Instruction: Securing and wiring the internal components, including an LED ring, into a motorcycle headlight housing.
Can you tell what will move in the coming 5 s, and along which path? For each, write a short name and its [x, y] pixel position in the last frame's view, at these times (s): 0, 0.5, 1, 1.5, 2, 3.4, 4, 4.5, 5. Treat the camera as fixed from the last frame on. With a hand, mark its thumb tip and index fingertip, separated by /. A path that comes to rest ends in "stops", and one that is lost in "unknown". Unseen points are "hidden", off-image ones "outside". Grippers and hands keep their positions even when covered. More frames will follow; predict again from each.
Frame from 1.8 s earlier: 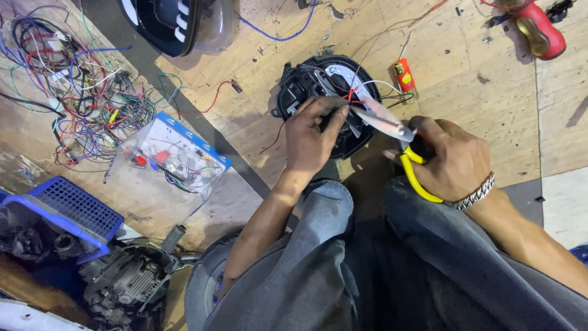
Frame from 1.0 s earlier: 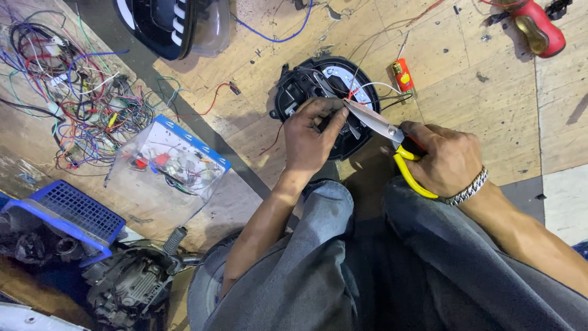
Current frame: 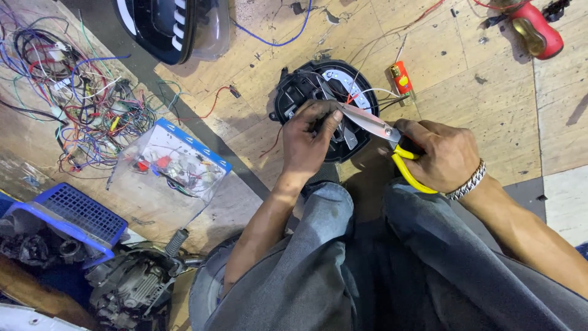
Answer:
scissors with yellow and red handles: [391, 134] [391, 133] [389, 131] [388, 132] [392, 143] [390, 146] [476, 106] [486, 104] [479, 137]
blue wire: [277, 45] [277, 45] [277, 45] [277, 45] [277, 45] [277, 45] [277, 45] [277, 45] [274, 22]
left hand: [340, 111]/[340, 107] [340, 109]/[340, 107] [337, 110]/[338, 110] [335, 109]/[338, 110] [336, 110]/[339, 110] [343, 115]/[343, 112] [334, 116]/[335, 111] [287, 38]/[286, 30] [269, 42]/[263, 27]
right hand: [395, 156]/[396, 129] [392, 154]/[397, 127] [391, 150]/[394, 124] [389, 152]/[393, 125] [382, 156]/[385, 143] [385, 162]/[387, 149] [461, 131]/[488, 100] [472, 134]/[500, 105] [454, 161]/[467, 130]

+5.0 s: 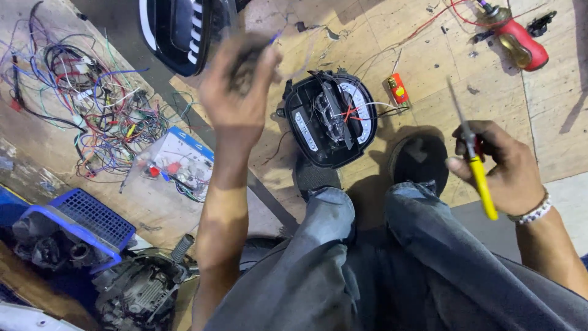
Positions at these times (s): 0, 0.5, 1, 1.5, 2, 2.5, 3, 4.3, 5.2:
scissors with yellow and red handles: [470, 143] [399, 156] [401, 156] [401, 158] [403, 159] [409, 166] [413, 173] [450, 120] [483, 124]
blue wire: [277, 37] [357, 132] [361, 133] [362, 135] [364, 138] [365, 158] [369, 175] [315, 179] [361, 119]
left hand: [273, 53]/[267, 40] [352, 142]/[350, 130] [358, 145]/[355, 135] [357, 145]/[354, 141] [360, 149]/[357, 147] [360, 164]/[361, 156] [361, 179]/[363, 166] [311, 173]/[324, 163] [338, 126]/[337, 112]
right hand: [448, 166]/[460, 136] [382, 182]/[399, 139] [384, 178]/[403, 148] [384, 180]/[401, 149] [389, 168]/[402, 146] [402, 181]/[412, 146] [414, 195]/[416, 148] [450, 134]/[453, 109] [369, 126]/[370, 120]

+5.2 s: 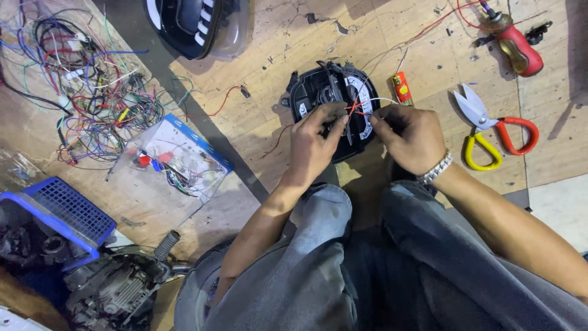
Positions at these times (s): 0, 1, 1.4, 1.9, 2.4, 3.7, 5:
blue wire: [366, 114] [354, 114] [354, 114] [354, 114] hidden [402, 170] [347, 125]
left hand: [345, 117]/[345, 103] [347, 117]/[348, 108] [345, 119]/[347, 112] [349, 118]/[349, 112] [350, 121]/[350, 113] [348, 134]/[349, 121] [349, 127]/[344, 117]
right hand: [373, 120]/[375, 115] [357, 119]/[356, 113] [361, 116]/[359, 111] [360, 116]/[360, 117] [360, 115]/[360, 117] [352, 120]/[349, 126] [350, 123]/[349, 120]

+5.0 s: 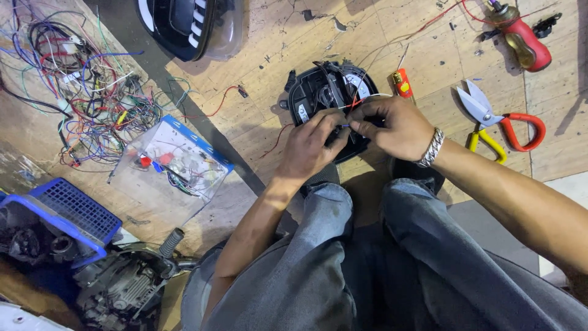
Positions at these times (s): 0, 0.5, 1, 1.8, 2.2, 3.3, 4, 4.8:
left hand: [349, 128]/[344, 118] [345, 130]/[341, 121] [332, 128]/[335, 118] [332, 131]/[330, 128] [331, 129]/[330, 119] [330, 133]/[327, 115] [330, 120]/[335, 126] [333, 123]/[333, 131]
right hand: [350, 124]/[349, 121] [352, 120]/[354, 115] [341, 124]/[347, 122] [341, 132]/[345, 129] [343, 125]/[347, 125] [348, 121]/[348, 123] stops

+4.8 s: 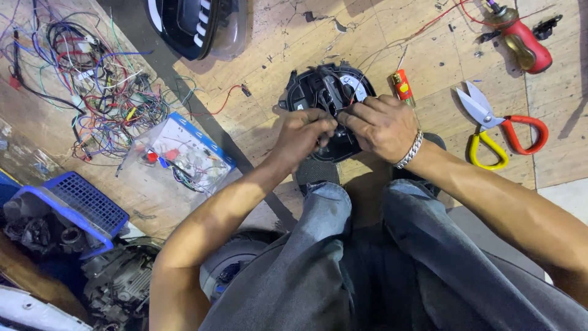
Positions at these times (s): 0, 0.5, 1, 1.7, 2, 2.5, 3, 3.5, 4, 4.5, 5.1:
blue wire: hidden hidden hidden [352, 121] [373, 184] [391, 191] [337, 195] [339, 169] [375, 126] [406, 86] [391, 94]
left hand: [331, 122]/[332, 130] [335, 124]/[336, 119] [337, 125]/[336, 118] [340, 124]/[339, 114] [348, 124]/[350, 117] [350, 131]/[353, 118] [347, 137]/[345, 140] [345, 125]/[346, 122] [353, 26]/[346, 13] outside [365, 17]/[352, 3]
right hand: [347, 118]/[349, 122] [346, 118]/[352, 121] [347, 118]/[354, 119] [357, 125]/[360, 122] [360, 124]/[364, 122] [364, 126]/[368, 126] [345, 160]/[345, 154] [379, 158]/[364, 143] [376, 140]/[373, 122] [415, 99]/[402, 99] [401, 94]/[398, 93]

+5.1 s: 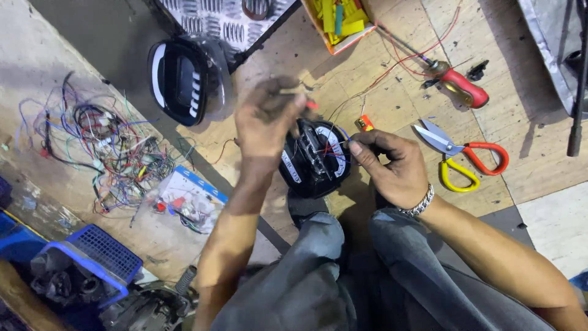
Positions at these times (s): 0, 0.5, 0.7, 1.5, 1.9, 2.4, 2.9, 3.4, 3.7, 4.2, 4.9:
blue wire: [347, 141] [332, 153] [332, 156] [331, 160] [311, 152] [325, 130] [321, 121] [327, 99] [326, 102] [265, 151] [258, 157]
red heat-shrink tube: [311, 105] [300, 145] [304, 154] [319, 164] [315, 164] [314, 159] [313, 155] [316, 148] [311, 153] [304, 159] [297, 161]
orange lighter: [366, 124] [366, 124] [366, 124] [366, 124] [366, 124] [366, 124] [366, 124] [366, 124] [367, 126] [357, 151] [325, 159]
left hand: [305, 96]/[298, 84] [295, 135]/[287, 119] [301, 141]/[291, 118] [321, 152]/[315, 144] [296, 145]/[291, 148] [299, 133]/[292, 130] [290, 118]/[284, 117] [294, 139]/[292, 133] [333, 136]/[324, 130] [298, 163]/[297, 158] [288, 163]/[285, 156]
right hand: [351, 142]/[350, 141] [335, 157]/[333, 158] [334, 160]/[332, 161] [327, 168]/[329, 157] [320, 163]/[325, 156] [325, 152]/[329, 146] [322, 159]/[324, 142] [440, 157]/[443, 152] [373, 139]/[377, 122] [356, 160]/[360, 144] [323, 168]/[329, 151]

